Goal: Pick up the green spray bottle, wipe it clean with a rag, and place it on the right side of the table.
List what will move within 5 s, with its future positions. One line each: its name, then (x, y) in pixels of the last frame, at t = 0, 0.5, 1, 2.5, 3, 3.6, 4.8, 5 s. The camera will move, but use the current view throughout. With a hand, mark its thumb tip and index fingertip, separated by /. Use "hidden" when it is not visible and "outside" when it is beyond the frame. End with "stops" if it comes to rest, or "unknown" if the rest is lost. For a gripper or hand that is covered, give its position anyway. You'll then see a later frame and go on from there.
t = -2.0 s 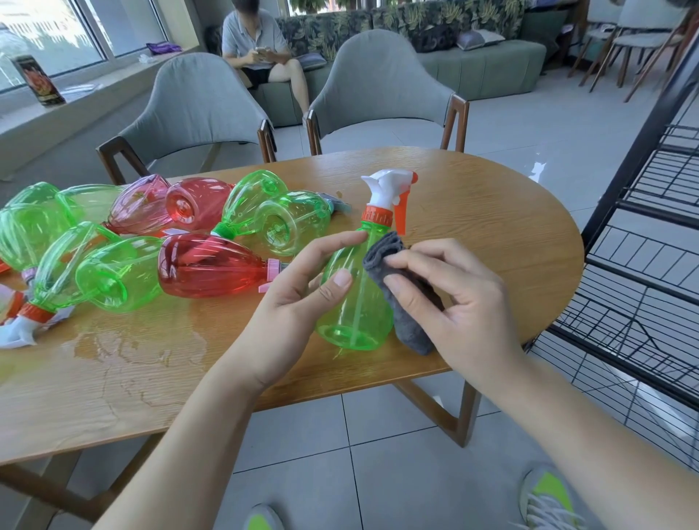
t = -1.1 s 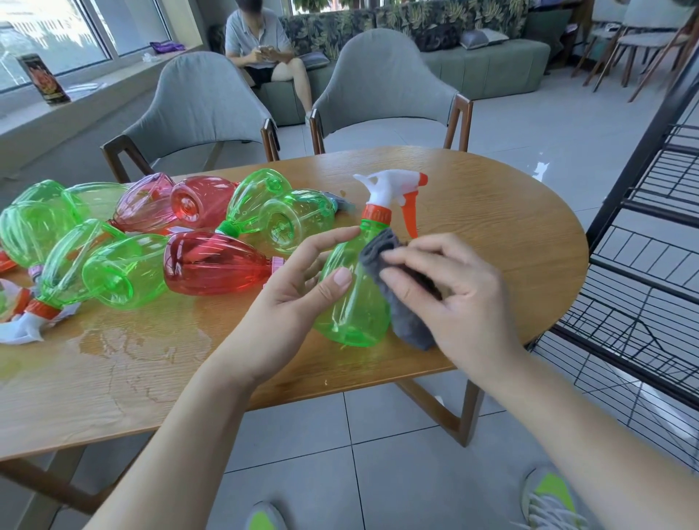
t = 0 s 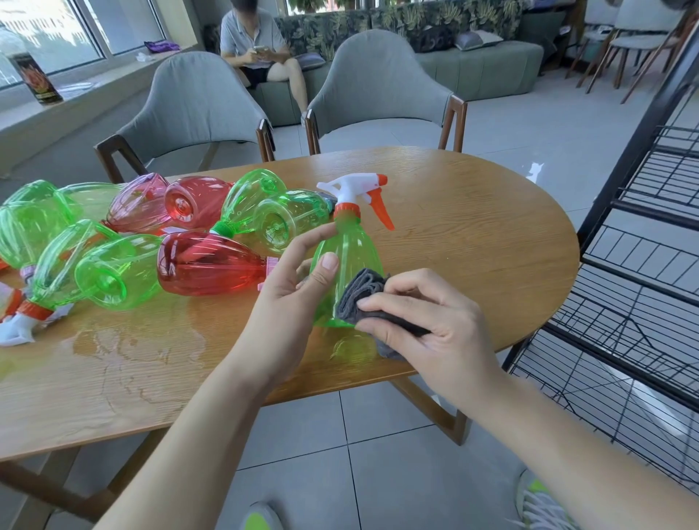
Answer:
green spray bottle with orange trigger: (347, 258) (361, 277) (365, 279) (354, 277) (349, 268) (354, 283) (397, 218) (406, 227)
dark gray rag: (369, 306) (400, 290) (404, 295) (391, 303) (358, 321) (390, 279) (468, 270) (483, 267)
left hand: (340, 254)/(344, 224) (344, 270)/(355, 241) (355, 275)/(360, 242) (329, 267)/(360, 241) (337, 265)/(347, 236) (344, 276)/(352, 245) (397, 196)/(393, 173) (410, 191)/(389, 187)
right hand: (365, 316)/(367, 297) (391, 272)/(389, 255) (397, 273)/(396, 255) (392, 285)/(392, 267) (365, 329)/(358, 319) (397, 270)/(399, 240) (460, 263)/(462, 233) (480, 254)/(484, 225)

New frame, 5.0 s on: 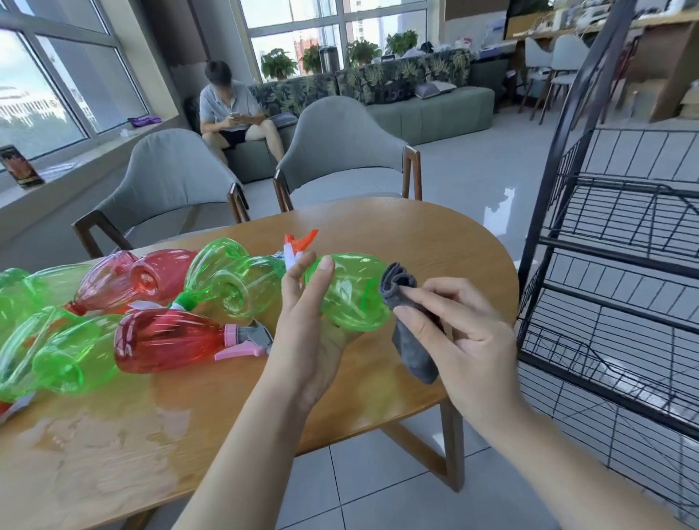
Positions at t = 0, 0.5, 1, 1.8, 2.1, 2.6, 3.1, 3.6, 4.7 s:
green spray bottle with orange trigger: (344, 288) (352, 291) (345, 290) (326, 294) (336, 303) (366, 313) (372, 314) (358, 312) (355, 316)
dark gray rag: (408, 323) (409, 308) (400, 355) (425, 311) (402, 302) (410, 273) (403, 272) (414, 295) (401, 290)
left hand: (339, 259)/(328, 252) (358, 264)/(345, 257) (339, 262)/(327, 260) (367, 307)/(313, 265) (369, 328)/(337, 276) (391, 363)/(360, 281) (397, 366)/(368, 284) (384, 357)/(351, 283) (381, 362)/(349, 287)
right hand: (404, 312)/(404, 285) (416, 288)/(418, 267) (394, 319)/(389, 308) (428, 275)/(428, 266) (403, 270)/(403, 260) (418, 242)/(421, 232) (402, 245)/(403, 236) (417, 270)/(418, 261) (411, 260)/(394, 258)

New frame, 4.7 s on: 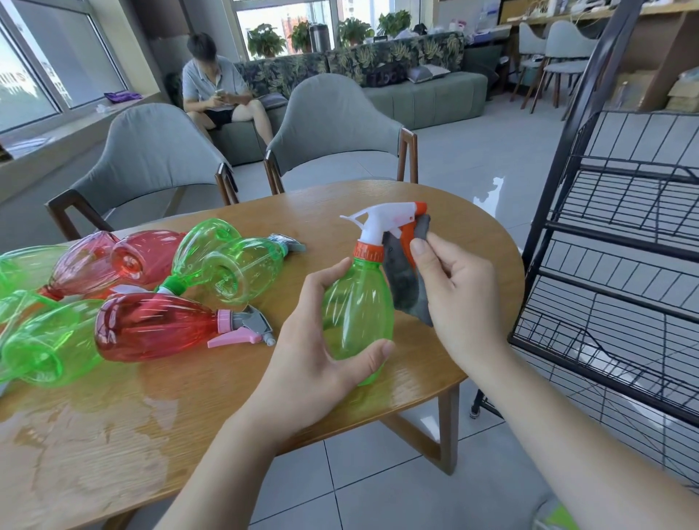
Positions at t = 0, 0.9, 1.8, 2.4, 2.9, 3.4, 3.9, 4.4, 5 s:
green spray bottle with orange trigger: (360, 301) (376, 314) (352, 295) (374, 310) (383, 298) stops
dark gray rag: (407, 273) (438, 257) (412, 312) (407, 309) (408, 292) (420, 284) (421, 281) (419, 285) (403, 241)
left hand: (389, 349)/(354, 270) (373, 379)/(382, 287) (366, 351)/(341, 259) (390, 354)/(376, 270) (392, 350)/(358, 266) (398, 345)/(373, 269) (408, 355)/(377, 275) (400, 341)/(370, 264) (404, 342)/(374, 260)
right hand: (419, 241)/(400, 240) (447, 243)/(434, 236) (418, 268)/(410, 284) (381, 262)/(379, 265) (387, 253)/(385, 257) (398, 241)/(392, 261) (395, 242)/(398, 247) (414, 245)/(408, 237) (392, 255)/(396, 236)

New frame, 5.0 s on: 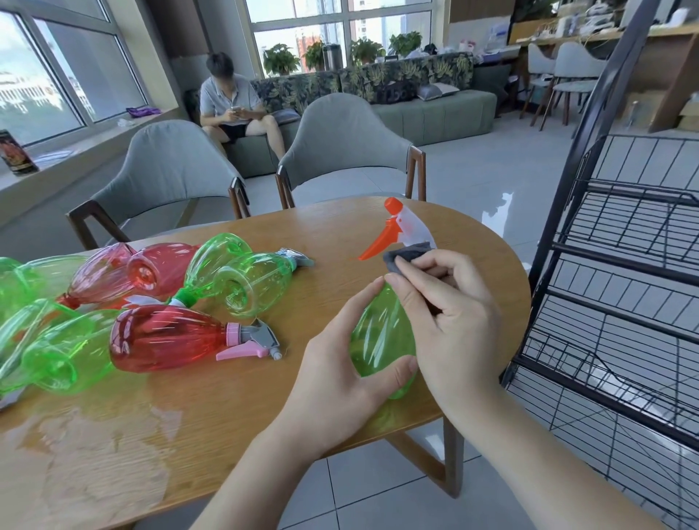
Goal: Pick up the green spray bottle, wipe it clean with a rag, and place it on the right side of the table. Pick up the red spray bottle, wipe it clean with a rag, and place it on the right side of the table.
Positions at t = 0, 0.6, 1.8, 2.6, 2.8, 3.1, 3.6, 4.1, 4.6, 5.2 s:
green spray bottle with orange trigger: (386, 317) (391, 315) (392, 316) (391, 316) (392, 318) (394, 319) (396, 316) (408, 223) (410, 185) (413, 180)
dark gray rag: (410, 262) (421, 300) (414, 239) (429, 261) (442, 284) (448, 292) (463, 304) (483, 290) (475, 270) (467, 266)
left hand: (409, 361)/(381, 280) (413, 362)/(384, 281) (409, 370)/(386, 288) (411, 370)/(386, 285) (412, 372)/(388, 287) (412, 374)/(390, 287) (417, 362)/(384, 282) (428, 256)/(391, 209) (426, 210)/(395, 175) (410, 198)/(399, 186)
right hand: (398, 276)/(403, 257) (405, 267)/(419, 254) (411, 236)/(416, 226) (427, 246)/(426, 237) (439, 246)/(436, 236) (448, 251)/(447, 241) (468, 259)/(467, 253) (500, 249)/(498, 248) (488, 235)/(489, 233) (481, 229)/(480, 227)

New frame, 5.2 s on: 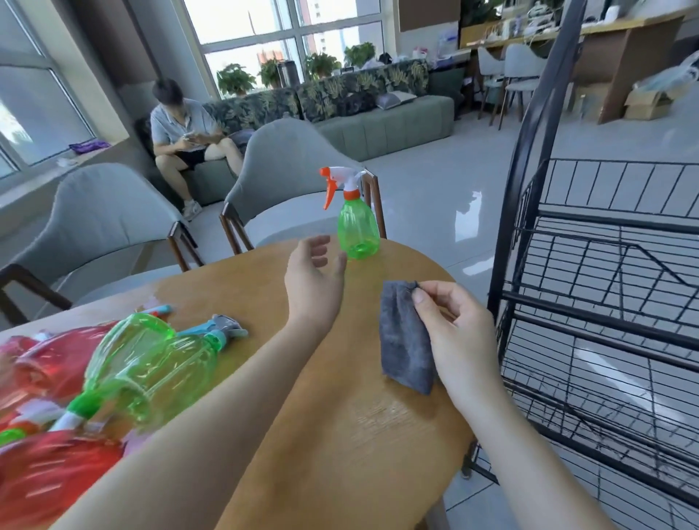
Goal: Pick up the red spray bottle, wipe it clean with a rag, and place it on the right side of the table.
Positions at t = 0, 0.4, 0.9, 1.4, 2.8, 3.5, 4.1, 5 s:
dark gray rag: (405, 337) (322, 412) (181, 517) outside (328, 447) (335, 437) (290, 475) (304, 437)
red spray bottle with pink trigger: (60, 475) (60, 475) (60, 475) (60, 475) (197, 462) (278, 420) (265, 425) (268, 432)
left hand: (341, 252)/(329, 239) (301, 375)/(308, 366) (144, 472)/(165, 467) (65, 517)/(81, 494) outside/(155, 468) (269, 469)/(257, 390) (246, 472)/(251, 389) (254, 492)/(250, 399)
right hand: (417, 291)/(415, 290) (321, 358)/(321, 354) (171, 480)/(183, 430) (131, 501)/(117, 486) (333, 410)/(337, 377) (324, 412)/(323, 377) (278, 449)/(271, 410) (301, 399)/(298, 367)

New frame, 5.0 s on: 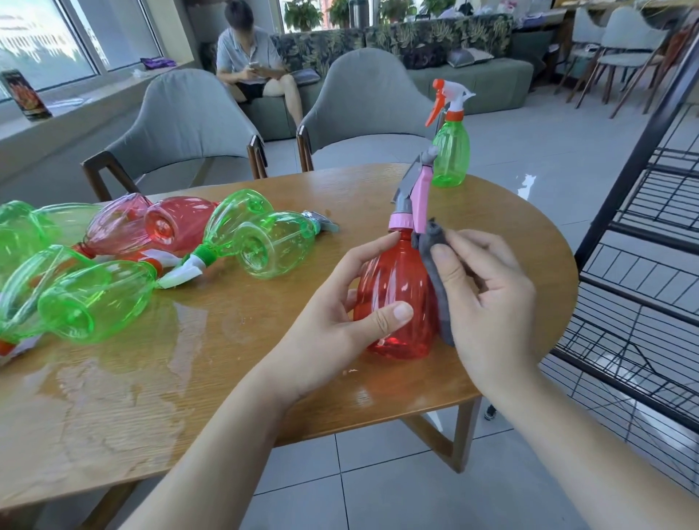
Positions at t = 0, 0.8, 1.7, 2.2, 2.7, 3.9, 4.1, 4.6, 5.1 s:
dark gray rag: (438, 282) (421, 304) (396, 320) (433, 304) (417, 312) (422, 299) (418, 300) (383, 310) (379, 319)
red spray bottle with pink trigger: (395, 282) (389, 282) (388, 276) (389, 295) (379, 292) (380, 291) (378, 286) (376, 273) (369, 273)
left hand: (401, 308)/(397, 241) (391, 310)/(387, 241) (370, 273)/(383, 233) (370, 292)/(381, 249) (366, 285)/(386, 252) (368, 285)/(382, 253) (366, 281)/(381, 248) (356, 268)/(371, 244) (348, 271)/(362, 244)
right hand: (442, 249)/(443, 222) (417, 291)/(418, 269) (395, 331)/(394, 315) (424, 268)/(419, 249) (412, 292)/(409, 276) (415, 270)/(408, 253) (412, 280)/(405, 261) (384, 321)/(382, 307) (381, 328)/(378, 315)

